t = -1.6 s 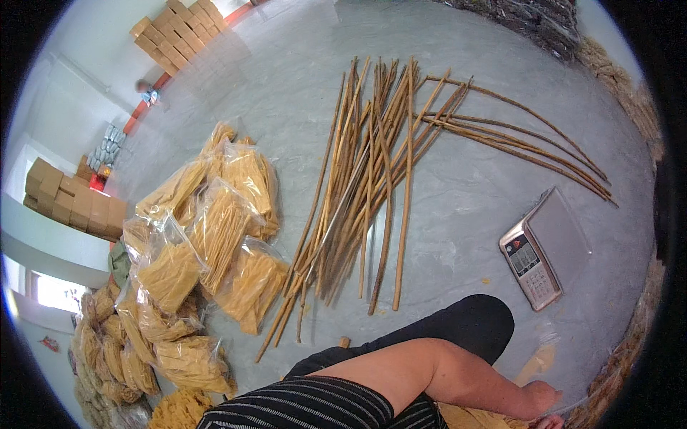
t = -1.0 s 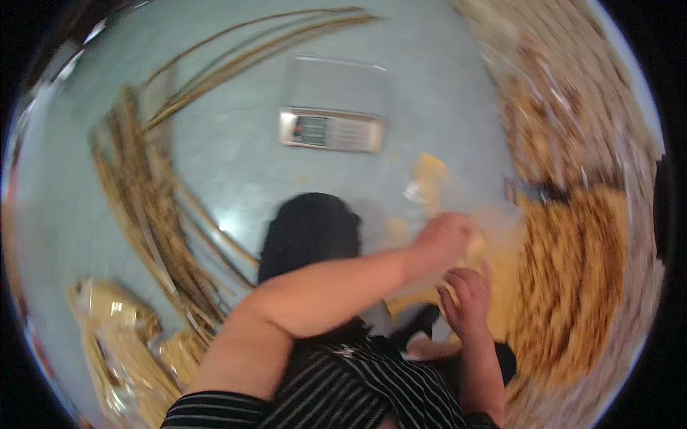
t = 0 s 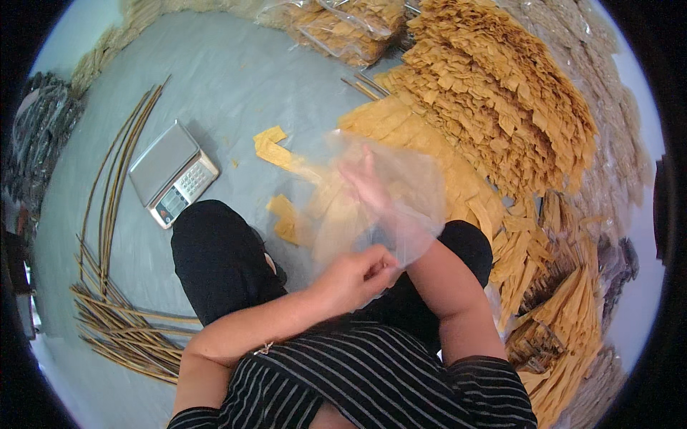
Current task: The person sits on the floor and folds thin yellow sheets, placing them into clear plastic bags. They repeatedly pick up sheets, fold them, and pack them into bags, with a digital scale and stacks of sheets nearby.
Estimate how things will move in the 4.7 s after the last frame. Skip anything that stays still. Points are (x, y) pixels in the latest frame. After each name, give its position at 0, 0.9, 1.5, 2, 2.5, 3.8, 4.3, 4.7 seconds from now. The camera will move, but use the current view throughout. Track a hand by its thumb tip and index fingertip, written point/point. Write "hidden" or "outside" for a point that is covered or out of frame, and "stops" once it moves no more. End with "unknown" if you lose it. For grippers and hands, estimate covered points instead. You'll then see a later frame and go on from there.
clear plastic bag: (376, 198) (348, 178) (348, 234) (359, 224) (366, 218) (286, 94) (253, 153) (249, 146)
bundle of folded yellow sheets: (338, 225) (338, 225) (338, 225) (338, 225) (338, 225) (338, 225) (338, 228) (344, 185)
left hand: (383, 265)/(381, 260) (261, 184)/(275, 165) (311, 187)/(308, 181) (285, 193)/(289, 181) (308, 208)/(303, 180) (234, 136)/(243, 119) (263, 203)/(269, 183) (263, 199)/(271, 175)
right hand: (340, 173)/(352, 149) (392, 161)/(386, 137) (368, 178)/(366, 171) (405, 161)/(402, 156) (413, 166)/(409, 162) (356, 161)/(353, 161) (344, 211)/(353, 211) (364, 168)/(366, 167)

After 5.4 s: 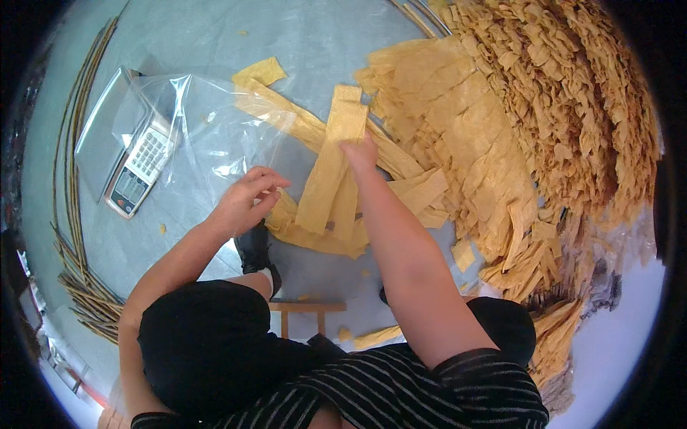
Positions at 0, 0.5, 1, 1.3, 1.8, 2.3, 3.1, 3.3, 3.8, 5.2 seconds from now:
bundle of folded yellow sheets: (333, 161) (329, 166) (321, 171) (277, 207) (273, 218) (270, 223) (267, 226) (268, 215) (281, 227) (252, 201)
folded yellow sheet: (419, 191) (419, 191) (419, 191) (419, 191) (373, 201) (310, 196) (268, 179) (269, 175) (349, 257) (217, 185)
folded yellow sheet: (395, 157) (395, 157) (395, 157) (395, 157) (395, 157) (395, 157) (385, 123) (368, 152) (310, 192) hidden
folded yellow sheet: (432, 216) (432, 216) (432, 216) (432, 216) (432, 216) (432, 216) (432, 216) (432, 216) (432, 216) (311, 186)
left hand: (275, 196)/(286, 184) (275, 194)/(286, 183) (270, 188)/(267, 161) (270, 175)/(275, 164) (255, 177)/(262, 169) (240, 170)/(259, 164) (244, 190)/(258, 173) (252, 199)/(265, 164) (273, 232)/(277, 187) (253, 212)/(252, 159)
right hand: (339, 143)/(354, 128) (334, 143)/(343, 126) (314, 149)/(325, 128) (275, 192)/(278, 168) (414, 180)/(417, 183) (309, 158)/(311, 153) (437, 156)/(438, 157) (416, 145)/(417, 140) (299, 176)/(294, 176) (337, 171)/(315, 151)

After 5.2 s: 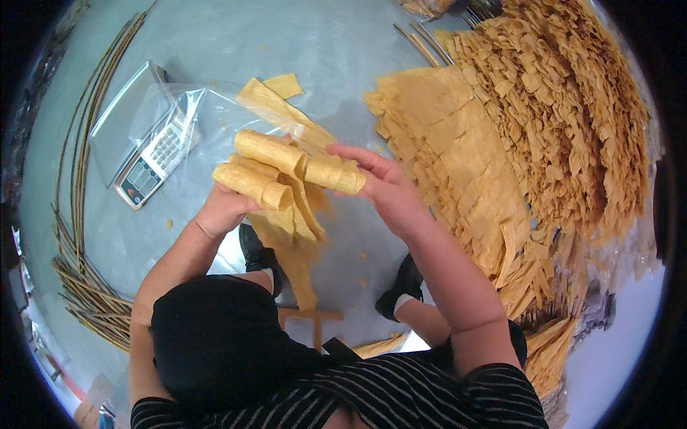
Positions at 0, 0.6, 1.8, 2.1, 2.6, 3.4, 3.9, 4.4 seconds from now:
clear plastic bag: (204, 127) (204, 127) (204, 127) (204, 127) (204, 127) (204, 127) (228, 145) (223, 144)
bundle of folded yellow sheets: (274, 193) (276, 203) (265, 210) (268, 210) (271, 197) (291, 194) (347, 208) (332, 221)
folded yellow sheet: (333, 177) (301, 133) hidden hidden hidden hidden hidden hidden
long yellow sheet: (288, 118) (288, 118) (320, 167) (341, 143) hidden hidden hidden hidden
left hand: (274, 201)/(275, 157) (246, 186)/(259, 160) (208, 159)/(228, 150) (208, 152)/(232, 143) (206, 150)/(229, 141) (266, 137)/(264, 130) (272, 199)/(277, 165) (251, 186)/(253, 167)
right hand: (353, 169)/(333, 154) (299, 166)/(310, 181) (336, 208)/(340, 200) (344, 196)/(348, 179) (301, 237)/(294, 204) (283, 219)/(282, 194) (349, 216)/(350, 190) (337, 234)/(336, 204)

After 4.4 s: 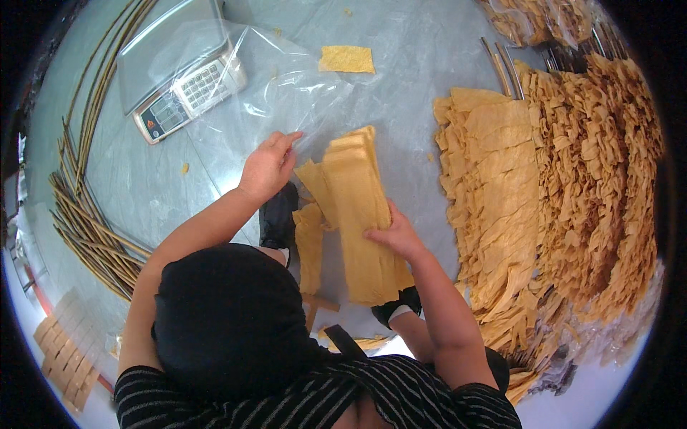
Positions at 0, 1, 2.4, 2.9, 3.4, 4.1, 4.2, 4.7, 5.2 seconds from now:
clear plastic bag: (270, 99) (276, 141) (270, 126) (274, 121) (272, 123) (257, 135) stops
bundle of folded yellow sheets: (363, 214) (257, 123) stops
metal rod: hidden hidden hidden hidden hidden (421, 156) (428, 155) (470, 185) hidden
thick bunch of yellow sheets: (494, 177) (494, 177) (494, 177) (493, 182) (459, 213) (409, 209) (407, 207) (432, 198) (494, 245)
left hand: (293, 156)/(302, 136) (331, 234)/(354, 231) (284, 163)/(287, 144) (280, 161)/(283, 154) (281, 159)/(287, 147) (277, 161)/(281, 141) (277, 155)/(280, 135) (459, 183)/(462, 138) unknown
right hand: (368, 234)/(374, 201) (295, 156)/(284, 131) (426, 220)/(437, 217) (470, 191)/(468, 206) (402, 228)/(403, 232) (413, 158)/(428, 152) (418, 159)/(431, 159) (467, 213)/(485, 213) unknown

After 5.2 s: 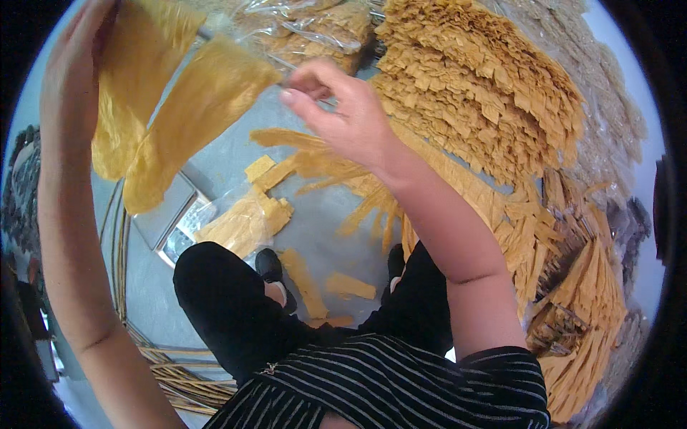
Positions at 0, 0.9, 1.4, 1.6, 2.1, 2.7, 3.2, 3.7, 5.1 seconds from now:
metal rod: (281, 77) (392, 57) (321, 86) (260, 84) (113, 342) (175, 390) (190, 385) hidden hidden
thick bunch of yellow sheets: (360, 177) (379, 203) (379, 203) (379, 203) (379, 203) (379, 203) (379, 203) (379, 203) (377, 188)
right hand: (285, 103)/(295, 85) (375, 97)/(377, 67) (372, 163)/(379, 162) (371, 146)/(376, 148) (219, 328)/(197, 316) (263, 277)/(259, 275) (255, 265)/(254, 262) (357, 187)/(355, 187) (422, 185)/(419, 181)

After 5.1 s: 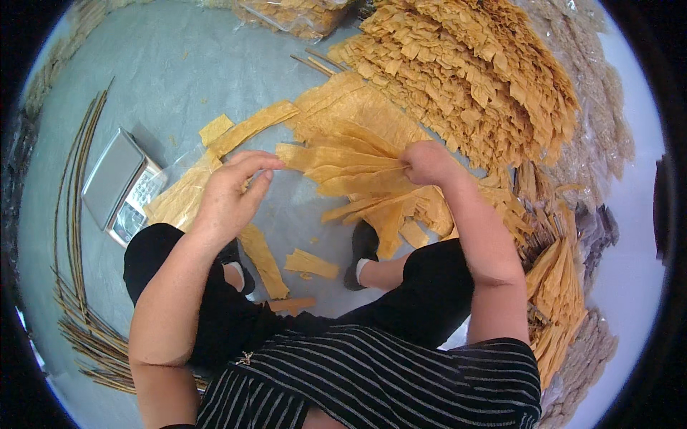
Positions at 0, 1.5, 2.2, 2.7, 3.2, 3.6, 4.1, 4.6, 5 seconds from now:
thick bunch of yellow sheets: (360, 166) (275, 225) (239, 234) (241, 234) (258, 225) (260, 225) (253, 228) (259, 228) (243, 235)
left hand: (270, 176)/(279, 165) (226, 165)/(235, 160) (185, 203)/(198, 189) (195, 201)/(198, 192) (222, 186)/(240, 183) (218, 184)/(239, 183) (213, 192)/(236, 192) (211, 194)/(232, 192) (188, 198)/(210, 188)
right hand: (411, 170)/(408, 165) (266, 175)/(257, 158) (222, 197)/(216, 191) (224, 200)/(223, 197) (252, 183)/(260, 182) (255, 183)/(265, 178) (256, 191)/(267, 184) (265, 186)/(278, 184) (282, 164)/(291, 144)

